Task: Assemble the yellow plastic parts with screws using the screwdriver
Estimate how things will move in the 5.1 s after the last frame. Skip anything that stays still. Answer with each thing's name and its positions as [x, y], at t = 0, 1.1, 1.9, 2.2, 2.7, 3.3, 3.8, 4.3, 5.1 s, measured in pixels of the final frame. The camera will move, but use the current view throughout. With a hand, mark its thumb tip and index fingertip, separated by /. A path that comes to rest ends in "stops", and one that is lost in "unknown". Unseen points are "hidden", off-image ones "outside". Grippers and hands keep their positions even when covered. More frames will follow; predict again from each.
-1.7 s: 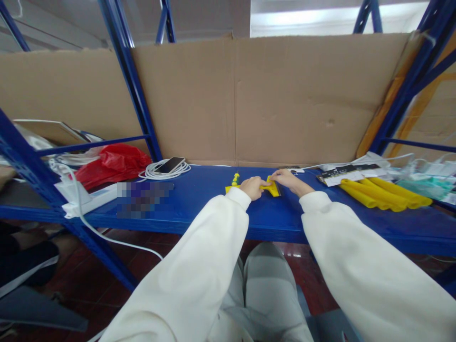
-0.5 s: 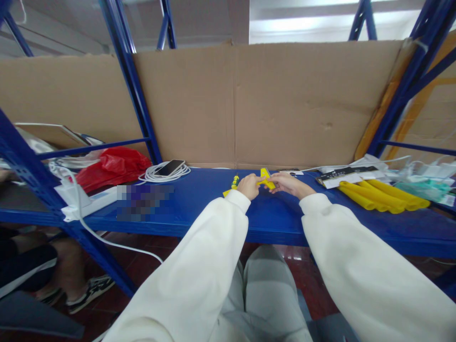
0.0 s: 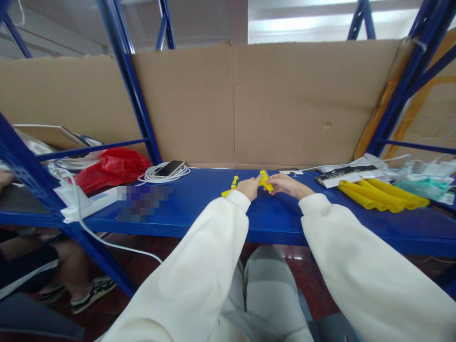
yellow plastic T-shaped scraper: [262, 181] [251, 182] [254, 191] stops
small screw: hidden hidden hidden hidden [274, 187] [266, 178] stops
left hand: [255, 187]/[261, 175] [258, 171]/[259, 169] [264, 184]/[262, 181] stops
right hand: [262, 182]/[264, 183] [298, 180]/[294, 175] [300, 181]/[297, 179] [297, 181]/[293, 180] [276, 188]/[275, 190] [265, 179]/[268, 179] [260, 178]/[266, 178] stops

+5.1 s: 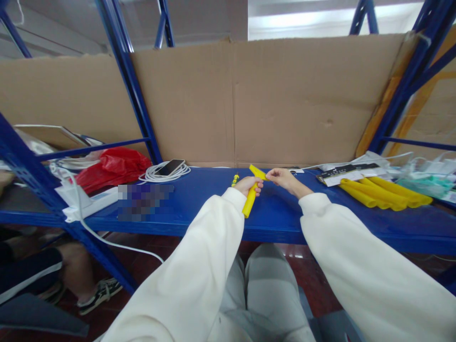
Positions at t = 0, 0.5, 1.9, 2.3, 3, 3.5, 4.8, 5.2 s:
yellow plastic T-shaped scraper: [252, 190] [253, 190] [247, 181] [235, 178] [236, 180] [237, 180] [243, 185] [244, 186]
green and yellow screwdriver: [234, 181] [234, 181] hidden hidden hidden hidden [276, 170] [284, 166]
left hand: [262, 182]/[261, 179] [263, 182]/[262, 179] [251, 168]/[246, 167] [230, 168]/[225, 168] [232, 168]/[227, 167] [235, 166]/[230, 167] [248, 175]/[246, 171] [250, 179]/[250, 175]
right hand: [263, 175]/[267, 178] [264, 176]/[268, 176] [262, 183]/[259, 175] [245, 188]/[236, 179] [241, 191]/[235, 180] [244, 189]/[240, 180] [277, 164]/[281, 166] [293, 157]/[296, 160]

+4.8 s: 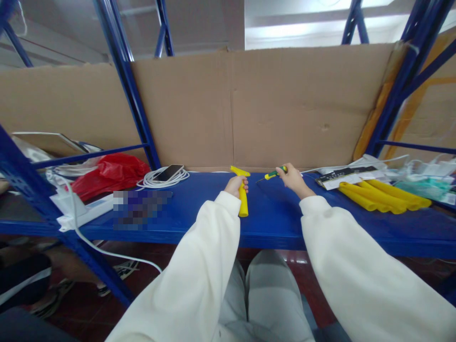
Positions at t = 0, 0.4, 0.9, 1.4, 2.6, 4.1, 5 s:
left hand: [247, 179]/[245, 176] [249, 184]/[249, 180] stops
right hand: [275, 168]/[279, 170] [291, 161]/[295, 164] [286, 160]/[290, 164] [286, 161]/[289, 164] [277, 160]/[282, 169] [280, 161]/[283, 168] [279, 161]/[279, 168]

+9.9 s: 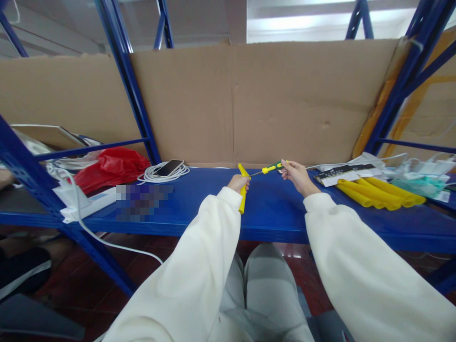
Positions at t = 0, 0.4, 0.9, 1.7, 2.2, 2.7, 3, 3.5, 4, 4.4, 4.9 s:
green and yellow screwdriver: [271, 168] [271, 170] [271, 168] [272, 168] [273, 169] [272, 167] [273, 167] [272, 169] [275, 170] [270, 176] [262, 185]
right hand: [278, 158]/[281, 165] [278, 158]/[280, 166] [278, 157]/[284, 166] [277, 160]/[282, 165] [277, 158]/[281, 165] [278, 162]/[280, 165] [278, 161]/[281, 166] [278, 160]/[282, 167] [280, 160]/[284, 166] [276, 167]/[279, 171] [266, 190]/[268, 184]

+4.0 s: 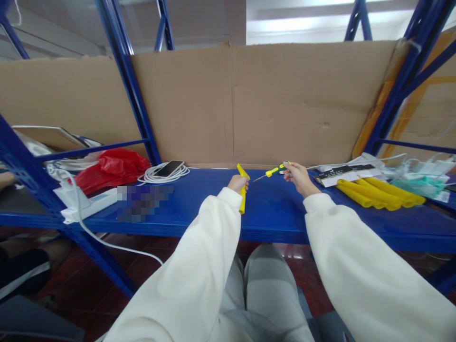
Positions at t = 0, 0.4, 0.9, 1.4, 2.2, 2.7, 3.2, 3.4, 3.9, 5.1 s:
yellow plastic T-shaped scraper: [243, 188] [244, 188] [244, 189] [248, 184] [250, 183] [251, 183] [250, 183] [251, 184] [251, 184] [257, 175]
green and yellow screwdriver: [274, 171] [270, 176] [262, 186] stops
small screw: hidden hidden hidden hidden hidden hidden hidden hidden [284, 185] [272, 173]
left hand: [249, 180]/[251, 178] [250, 180]/[252, 178] [250, 182]/[250, 175] [252, 186]/[255, 173] [253, 187]/[257, 175] [253, 187]/[258, 175] [253, 187]/[258, 175] [253, 187]/[257, 175] [253, 187]/[258, 176] [255, 183]/[263, 174]
right hand: [280, 161]/[284, 167] [276, 167]/[278, 171] [266, 190]/[267, 185] [265, 187]/[268, 185] [290, 181]/[289, 176] [290, 176]/[289, 174] [285, 184]/[280, 183] [285, 185]/[279, 184] [284, 185]/[283, 184] [271, 172]/[270, 175]

